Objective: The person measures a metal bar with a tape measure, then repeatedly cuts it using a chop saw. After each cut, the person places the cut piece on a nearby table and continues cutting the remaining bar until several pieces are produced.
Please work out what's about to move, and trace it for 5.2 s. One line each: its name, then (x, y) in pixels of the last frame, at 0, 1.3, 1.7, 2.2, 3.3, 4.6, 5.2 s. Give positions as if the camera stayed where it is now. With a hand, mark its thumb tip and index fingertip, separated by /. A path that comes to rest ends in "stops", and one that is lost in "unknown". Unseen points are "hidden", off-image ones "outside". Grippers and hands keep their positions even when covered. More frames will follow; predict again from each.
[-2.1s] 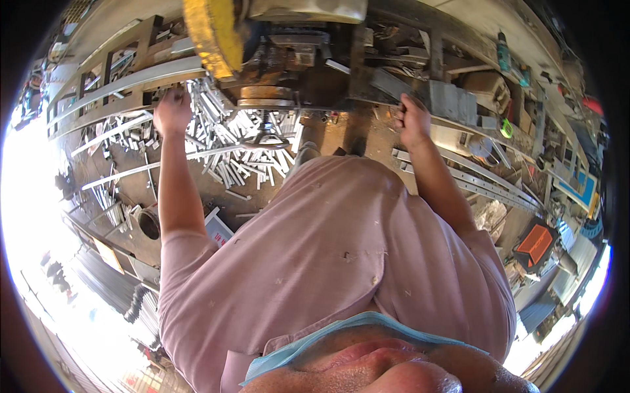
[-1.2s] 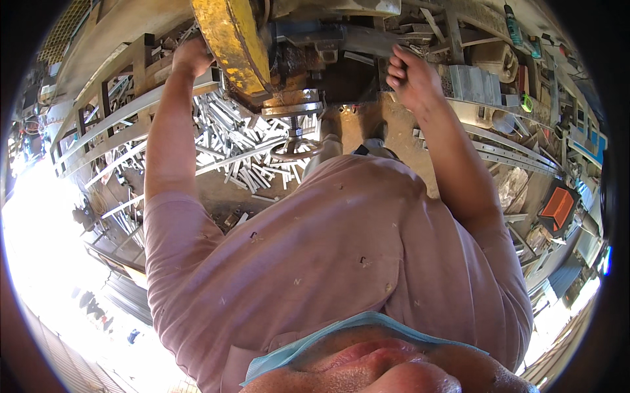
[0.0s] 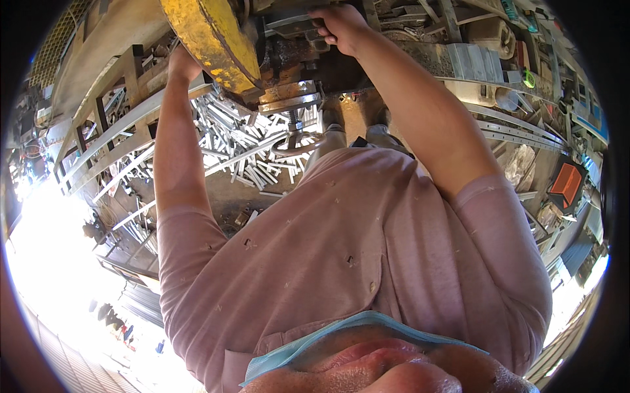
short grey rectangular metal tube: (330, 14) (323, 17) (323, 17) (320, 16) hidden (404, 50) (404, 50)
metal vise handwheel: (295, 145) (295, 145) (297, 145) (301, 144) (308, 133) (298, 139) (298, 137)
left hand: (206, 44)/(202, 34) (189, 57)/(181, 51) (289, 135)/(284, 128) (322, 142)/(308, 136) (329, 140)/(329, 140) (312, 142)/(308, 144) (319, 141)/(316, 140)
right hand: (311, 15)/(314, 18) (308, 38)/(301, 20) (312, 41)/(305, 18) (318, 37)/(312, 17) (319, 6)/(320, 7) (438, 132)/(436, 139) (435, 148)/(435, 152)

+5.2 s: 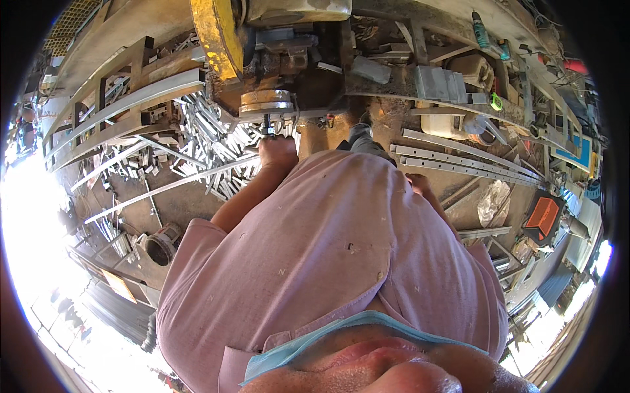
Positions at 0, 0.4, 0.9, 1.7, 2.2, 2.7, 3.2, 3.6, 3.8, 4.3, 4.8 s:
left hand: (289, 152)/(287, 151) (288, 149)/(287, 150) (284, 153)/(278, 155) (279, 151)/(274, 152) (279, 151)/(273, 151) stops
right hand: (403, 173)/(403, 177) (404, 165)/(405, 168) (410, 167)/(409, 171) (412, 160)/(412, 166) (415, 162)/(416, 168) (416, 164)/(416, 169) (414, 161)/(414, 168) (412, 156)/(412, 162) (414, 161)/(414, 168) stops

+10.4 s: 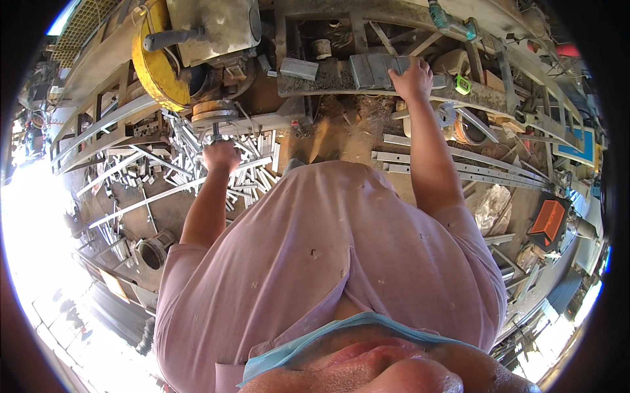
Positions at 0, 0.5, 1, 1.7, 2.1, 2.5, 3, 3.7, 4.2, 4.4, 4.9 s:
metal vise handwheel: (219, 146) (219, 148) (221, 151) (220, 157) (222, 156) (222, 156) (223, 156) (226, 153) (224, 154) (231, 155) (225, 154)
bunch of short grey metal tubes: (402, 69) (401, 68) (402, 63) (394, 5) stops
bunch of short grey metal tubes: (367, 72) (367, 72) (367, 72) (367, 72) (367, 72) (360, 63) outside (369, 1) stops
short shiny rectangular metal tube: hidden hidden hidden hidden hidden hidden hidden (241, 50) (239, 52) (240, 51) (272, 44)
left hand: (236, 152)/(229, 152) (235, 152)/(230, 153) (235, 154)/(231, 156) (236, 155)/(232, 159) (234, 157)/(232, 162) (235, 158)/(230, 159) (236, 157)/(234, 157) (242, 159)/(240, 158) (217, 144)/(220, 142) (216, 148)/(220, 142) (215, 145)/(214, 139)
right hand: (390, 71)/(411, 56) (389, 74)/(412, 57) (390, 71)/(419, 56) (384, 5)/outside (366, 49)/(400, 36) (353, 74)/(382, 47) (352, 1)/outside (264, 47)/(267, 46) (245, 52)/(254, 47) (245, 52)/(255, 46) (286, 40)/(291, 34)

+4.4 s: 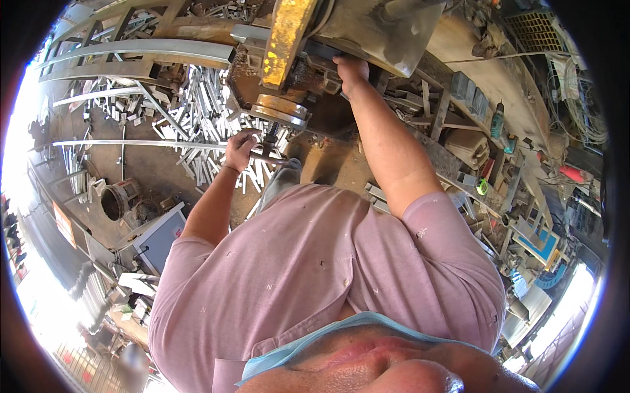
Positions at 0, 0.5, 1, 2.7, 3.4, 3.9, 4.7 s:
metal vise handwheel: (266, 153) (266, 154) (276, 153) hidden hidden (287, 148) (262, 153)
short shiny rectangular metal tube: (328, 53) (368, 71) (361, 65) (364, 129) (367, 130) (433, 90) (450, 77)
left hand: (254, 139)/(258, 133) (259, 140)/(259, 132) (312, 164)/(311, 152) (337, 107)/(331, 109) (354, 121)/(346, 113) (308, 126)/(302, 139) (263, 149)/(251, 144)
right hand: (331, 57)/(341, 55) (382, 76)/(386, 71) (369, 65)/(373, 64) (387, 128)/(366, 121) (390, 136)/(373, 130) (428, 99)/(425, 103) (422, 93)/(431, 104)

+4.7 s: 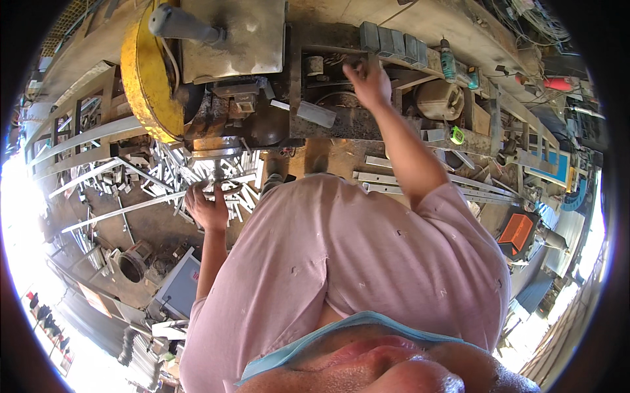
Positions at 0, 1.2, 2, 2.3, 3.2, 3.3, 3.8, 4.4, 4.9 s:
short grey rectangular metal tube: (316, 115) (325, 128) (263, 76) (256, 72) (252, 81) (254, 80) (255, 84) (248, 76) (255, 74)
galvanized metal bar: hidden (222, 75) (234, 73) (229, 74) (237, 78) (201, 80) (223, 70) stops
left hand: (217, 185)/(206, 184) (165, 84)/(161, 85) (180, 85)/(176, 84) (183, 84)/(180, 83) (186, 84)/(183, 86) (186, 86)/(183, 87) (195, 156)/(197, 161) (246, 188)/(237, 174) (253, 184)/(250, 180)
right hand: (344, 69)/(362, 74) (349, 135)/(349, 137) (257, 73)/(259, 76) (244, 74)/(246, 70) (250, 94)/(256, 76) (253, 94)/(259, 77) (261, 92)/(263, 76) (259, 93)/(263, 74) (252, 98)/(252, 77)

